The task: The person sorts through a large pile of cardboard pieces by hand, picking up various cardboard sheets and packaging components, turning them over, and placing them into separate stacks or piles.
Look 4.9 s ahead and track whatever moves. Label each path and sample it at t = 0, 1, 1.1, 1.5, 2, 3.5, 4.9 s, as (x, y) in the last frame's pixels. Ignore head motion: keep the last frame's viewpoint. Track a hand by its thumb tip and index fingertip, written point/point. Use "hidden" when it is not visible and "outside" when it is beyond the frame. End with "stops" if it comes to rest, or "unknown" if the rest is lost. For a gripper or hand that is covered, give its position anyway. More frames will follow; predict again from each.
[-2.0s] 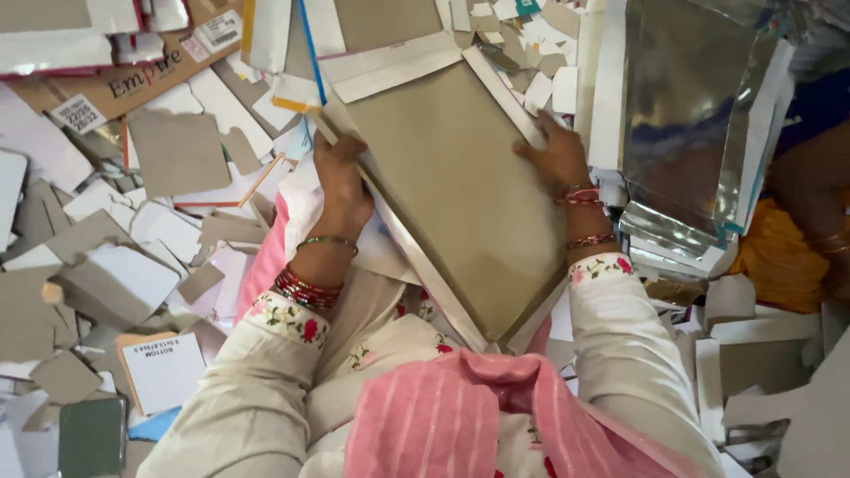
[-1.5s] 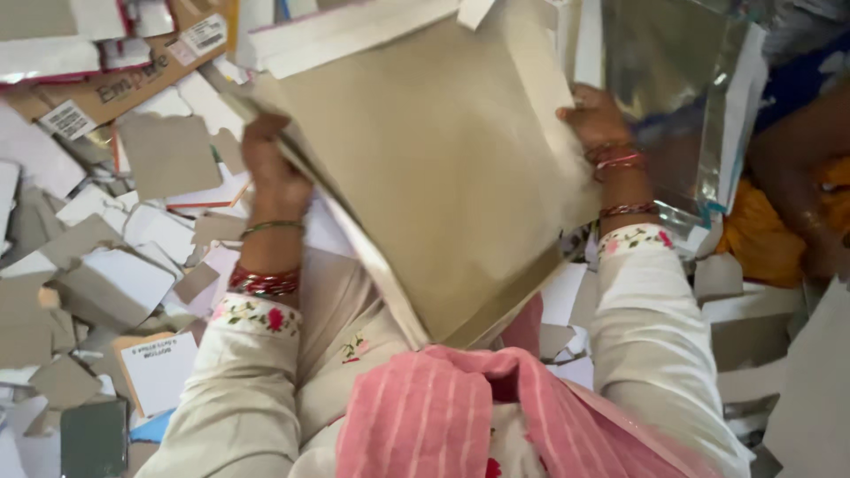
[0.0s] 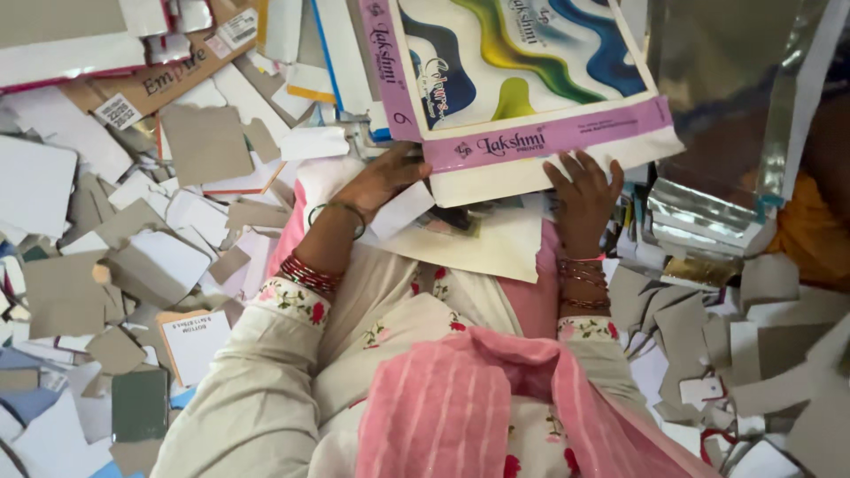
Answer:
pink Lakshmi printed flattened box: (511, 66) (521, 86) (523, 86) (492, 86) (459, 73) (481, 68) (480, 66)
left hand: (426, 167)/(432, 142) (402, 145)/(434, 144) (382, 126)/(420, 128) (375, 137)/(401, 121) (398, 151)/(396, 128) (358, 130)/(411, 95) (335, 112)/(344, 123)
right hand: (558, 184)/(543, 167) (510, 204)/(512, 183) (513, 215)/(516, 195) (511, 230)/(507, 218) (554, 185)/(585, 160) (540, 197)/(534, 171) (573, 187)/(559, 189)

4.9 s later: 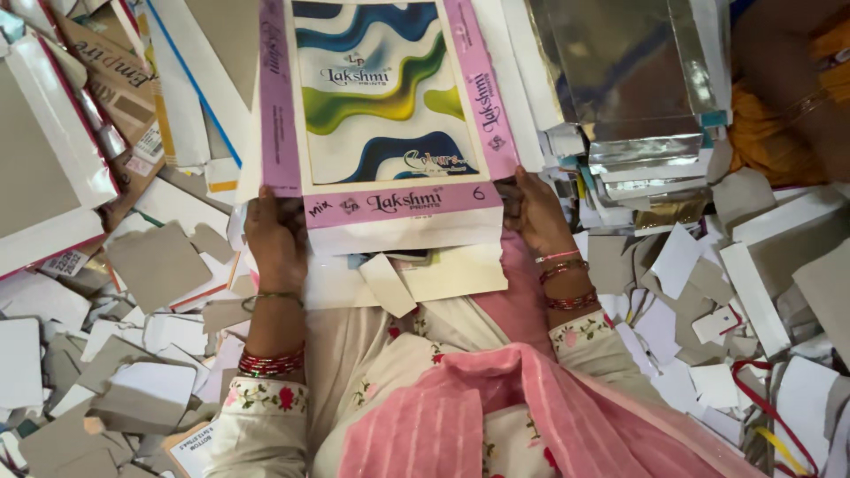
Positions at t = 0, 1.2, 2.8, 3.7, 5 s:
pink Lakshmi printed flattened box: (381, 100) (435, 90) (662, 13) (667, 47) (609, 69)
blue-edged flattened cardboard box: (228, 56) (228, 56) (228, 56) (228, 56) (256, 14)
left hand: (267, 189)/(279, 195) (239, 196)/(251, 164) (494, 92)/(491, 38) (535, 155)/(529, 104) (355, 132)/(371, 110)
right hand: (516, 173)/(506, 178) (545, 151)/(555, 131) (730, 111)/(759, 99) (593, 149)/(613, 111) (398, 103)/(416, 63)

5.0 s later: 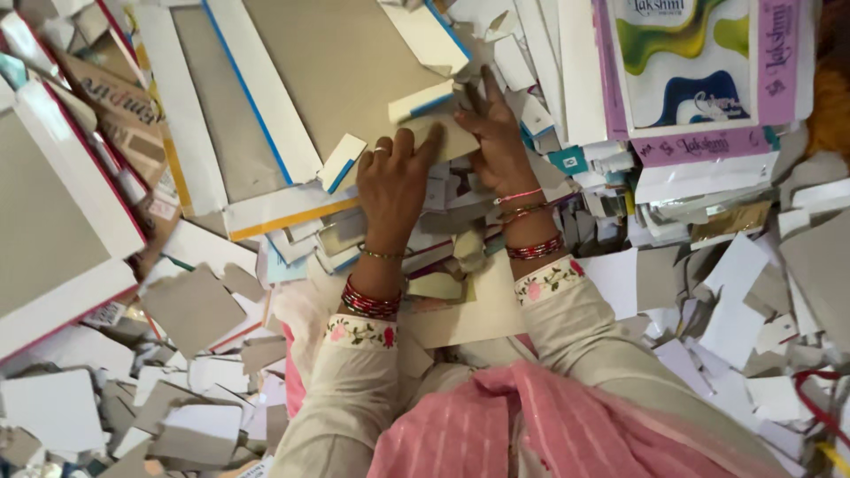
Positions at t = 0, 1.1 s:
blue-edged flattened cardboard box: (339, 69) (404, 72)
left hand: (422, 153)/(435, 130) (445, 161)/(453, 145)
right hand: (460, 116)/(473, 72) (467, 147)/(468, 123)

